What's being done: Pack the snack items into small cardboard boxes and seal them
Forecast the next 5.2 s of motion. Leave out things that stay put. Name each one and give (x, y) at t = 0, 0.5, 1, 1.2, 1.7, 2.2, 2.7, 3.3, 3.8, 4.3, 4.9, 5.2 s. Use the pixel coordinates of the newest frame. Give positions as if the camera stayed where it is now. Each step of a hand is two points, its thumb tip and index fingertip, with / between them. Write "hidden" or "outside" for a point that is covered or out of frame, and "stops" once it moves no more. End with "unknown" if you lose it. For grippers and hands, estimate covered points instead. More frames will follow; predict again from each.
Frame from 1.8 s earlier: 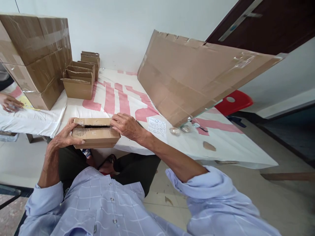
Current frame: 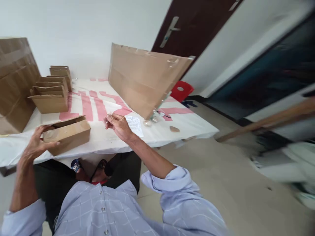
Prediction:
strip of clear tape: (106, 123) (153, 121) (137, 130) (119, 142) (110, 154) (108, 156) (108, 158) (117, 156) (135, 141) (154, 131) (158, 128) (160, 127)
crumpled ball of tape: (148, 123) (148, 123) (148, 123) (148, 123) (148, 123) (148, 123) (148, 123) (148, 123) (148, 123) (148, 123) (151, 119) (154, 120)
right hand: (103, 116)/(103, 122) (153, 116)/(154, 124) (136, 126)/(136, 130) (118, 144)/(120, 148) (107, 153)/(112, 158) (105, 156)/(110, 161) (112, 146)/(103, 154) (120, 154)/(115, 159) (133, 139)/(133, 142) (154, 125)/(156, 128) (159, 122)/(158, 126) (161, 121)/(159, 127)

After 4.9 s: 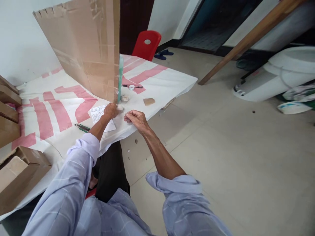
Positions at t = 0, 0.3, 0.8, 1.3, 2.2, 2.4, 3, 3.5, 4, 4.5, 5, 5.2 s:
strip of clear tape: (125, 121) (125, 120) (96, 154) (62, 210) outside outside (46, 222) (44, 216) (37, 220) (33, 231) hidden hidden
crumpled ball of tape: (119, 108) (120, 110) (90, 146) (45, 206) (30, 232) (29, 232) (35, 227) (34, 221) (21, 226) outside (20, 228) (20, 229)
left hand: (118, 111)/(117, 110) (119, 115)/(119, 110) (95, 154)/(91, 140) (37, 215)/(54, 186) (37, 235)/(45, 201) (41, 234)/(40, 205) (47, 231)/(41, 208) (41, 223)/(40, 204) (28, 222)/(29, 203) outside/(20, 207) outside/(23, 202) outside/(26, 207)
right hand: (123, 113)/(126, 117) (123, 114)/(126, 119) (93, 152)/(100, 154) (52, 213)/(66, 207) outside/(51, 235) outside (46, 227)/(54, 231) (49, 219)/(52, 225) (40, 221)/(46, 222) (35, 228)/(48, 224) (29, 230)/(43, 225) (33, 221)/(44, 220)

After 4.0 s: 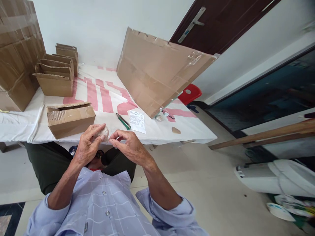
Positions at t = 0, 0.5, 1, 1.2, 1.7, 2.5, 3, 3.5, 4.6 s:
crumpled ball of tape: (102, 134) (104, 134) (114, 132) (114, 133) (111, 129) (120, 130) (124, 130) (116, 127) (108, 134)
left hand: (105, 135)/(108, 126) (103, 135)/(104, 124) (107, 134)/(108, 122) (108, 133)/(110, 126) (112, 131)/(104, 124) (112, 129)/(109, 123) (117, 130)/(119, 122) (114, 122)/(113, 122) (103, 109)/(106, 130)
right hand: (109, 140)/(110, 144) (110, 140)/(113, 145) (112, 138)/(113, 142) (114, 135)/(116, 140) (111, 133)/(113, 139) (115, 134)/(118, 136) (117, 133)/(112, 139) (112, 126)/(108, 138) (102, 137)/(104, 144)

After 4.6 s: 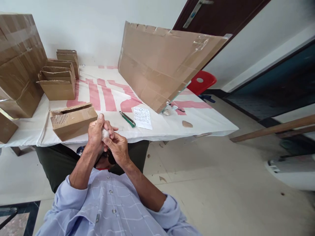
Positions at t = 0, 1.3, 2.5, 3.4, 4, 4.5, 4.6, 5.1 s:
small brown cardboard box: (73, 122) (73, 122) (73, 122) (73, 122) (73, 122) (75, 124) (76, 124) (79, 127)
crumpled ball of tape: (105, 134) (122, 132) hidden (157, 112) (155, 115) stops
left hand: (101, 110)/(108, 130) (122, 123)/(121, 125) (117, 132)/(116, 131) (116, 137)/(115, 134) (59, 124)/(51, 119) (64, 126)/(60, 118) (67, 128)/(62, 118) (57, 125)/(66, 120)
right hand: (103, 137)/(107, 144) (114, 136)/(112, 136) unknown

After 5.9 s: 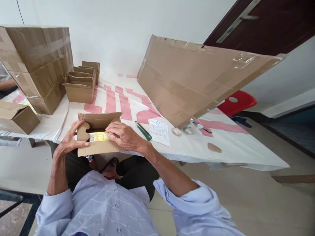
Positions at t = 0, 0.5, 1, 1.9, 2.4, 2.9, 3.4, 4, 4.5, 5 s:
small brown cardboard box: (99, 133) (101, 132) (100, 130) (121, 113) stops
yellow snack box: (99, 136) (99, 136) (102, 129) (122, 119) (119, 119) (129, 131) (123, 137) (138, 122) (142, 119) (125, 136)
left hand: (90, 143)/(86, 121) (89, 141)/(86, 120) (89, 145)/(81, 117) (83, 119)/(78, 111) (102, 131)/(94, 125) (112, 130)/(108, 128) (112, 136)/(108, 137) (112, 121)/(110, 118) (112, 121)/(109, 115) (112, 141)/(109, 130)
right hand: (108, 135)/(105, 138) (113, 137)/(115, 133) (111, 133)/(110, 130) (126, 114)/(121, 109) (132, 120)/(124, 111) (134, 130)/(126, 120) (129, 136)/(122, 129) (146, 122)/(133, 108) (148, 122)/(137, 103) (123, 143)/(120, 134)

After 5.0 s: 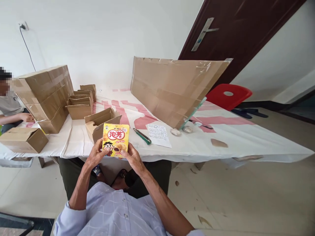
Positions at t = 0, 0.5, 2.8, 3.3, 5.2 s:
small brown cardboard box: (100, 124) (100, 124) (75, 130) (77, 121) (77, 121)
yellow snack box: (116, 140) (112, 143) (82, 114) hidden hidden
left hand: (111, 148)/(108, 140) (108, 155)/(105, 141) (67, 139)/(60, 128) (71, 132)/(63, 133) (97, 119)/(93, 117)
right hand: (121, 149)/(119, 143) (116, 153)/(115, 146) (89, 114)/(90, 110) (104, 134)/(102, 131) (117, 143)/(115, 144)

